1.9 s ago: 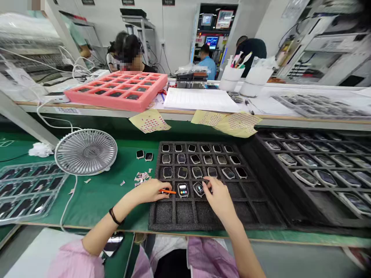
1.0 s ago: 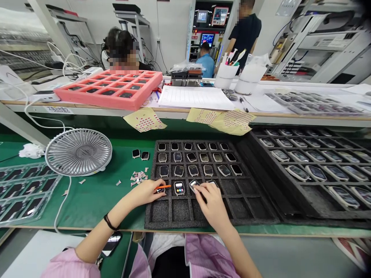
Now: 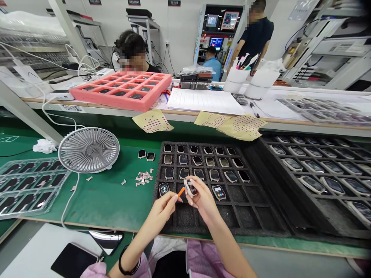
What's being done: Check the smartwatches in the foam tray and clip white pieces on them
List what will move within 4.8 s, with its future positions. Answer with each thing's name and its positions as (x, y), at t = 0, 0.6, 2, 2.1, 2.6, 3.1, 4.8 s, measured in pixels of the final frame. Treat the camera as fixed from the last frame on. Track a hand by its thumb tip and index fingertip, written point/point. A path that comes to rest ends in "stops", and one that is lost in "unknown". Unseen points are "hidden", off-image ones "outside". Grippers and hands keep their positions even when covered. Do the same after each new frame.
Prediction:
orange pry stick: (180, 193) (187, 197) (146, 182) (142, 181) (169, 183) (198, 195) hidden
silver smartwatch with app icons: (190, 187) (191, 191) (187, 187) (182, 190) stops
left hand: (178, 195)/(181, 203) (185, 199)/(187, 213) (154, 183)/(149, 192) (148, 182)/(143, 190) (168, 188)/(170, 189) (198, 198)/(196, 212) unknown
right hand: (191, 180)/(186, 180) (189, 180)/(190, 185) (184, 184)/(181, 183) (182, 187)/(179, 185) (195, 187)/(193, 184) (203, 181)/(201, 186) (216, 182)/(214, 181)

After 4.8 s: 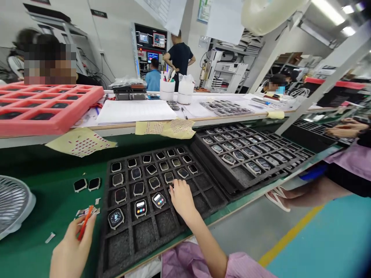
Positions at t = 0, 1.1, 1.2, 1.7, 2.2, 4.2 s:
orange pry stick: hidden (158, 210) (159, 211) (147, 212) (80, 229) (145, 217)
silver smartwatch with app icons: hidden (164, 204) (164, 204) (158, 206) (176, 194) hidden
right hand: (172, 187)/(170, 187) (157, 194)/(157, 196) (157, 195)/(156, 196) (158, 197)/(161, 197) (171, 195)/(172, 192) (299, 140)/(296, 142)

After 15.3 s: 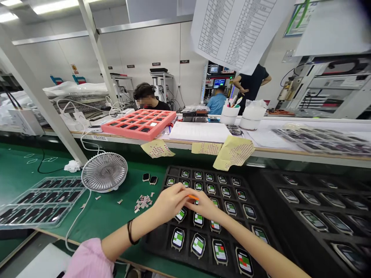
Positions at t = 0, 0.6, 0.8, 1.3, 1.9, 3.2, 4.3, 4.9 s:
orange pry stick: (192, 197) (198, 175) (199, 171) (210, 170) (222, 174) (220, 170) stops
smartwatch with green test screen: hidden (186, 174) (186, 173) (186, 170) (197, 177) (195, 173) stops
smartwatch with green test screen: hidden (196, 175) (196, 174) (200, 172) (208, 177) (205, 175) stops
left hand: (186, 196)/(191, 195) (189, 173)/(188, 168) (188, 173)/(188, 170) (189, 176)/(190, 167) (198, 172)/(200, 171) (197, 171)/(197, 168) (198, 175)/(197, 167) (196, 171)/(197, 167)
right hand: (184, 202)/(179, 195) (194, 170)/(196, 168) (192, 170)/(193, 168) (200, 166)/(197, 168) (209, 178)/(206, 172) (208, 174)/(205, 169) (208, 175)/(204, 170) (205, 178)/(203, 170)

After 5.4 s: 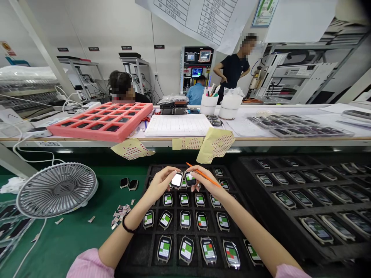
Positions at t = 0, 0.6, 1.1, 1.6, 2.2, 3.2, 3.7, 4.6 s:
smartwatch with green test screen: (177, 180) (177, 179) (177, 178) (177, 174) (177, 176) (178, 176) (176, 179) (174, 173)
left hand: (178, 171)/(181, 173) (179, 175)/(180, 172) (180, 176)/(180, 171) (179, 178)/(179, 168) (181, 180)/(179, 171) (180, 179)/(181, 167) (180, 173)/(181, 172) (180, 180)/(177, 165)
right hand: (190, 173)/(187, 172) (190, 175)/(187, 172) (190, 175)/(188, 171) (189, 180)/(187, 170) (188, 181)/(188, 172) (191, 177)/(188, 169) (190, 173)/(190, 173) (189, 178)/(187, 172)

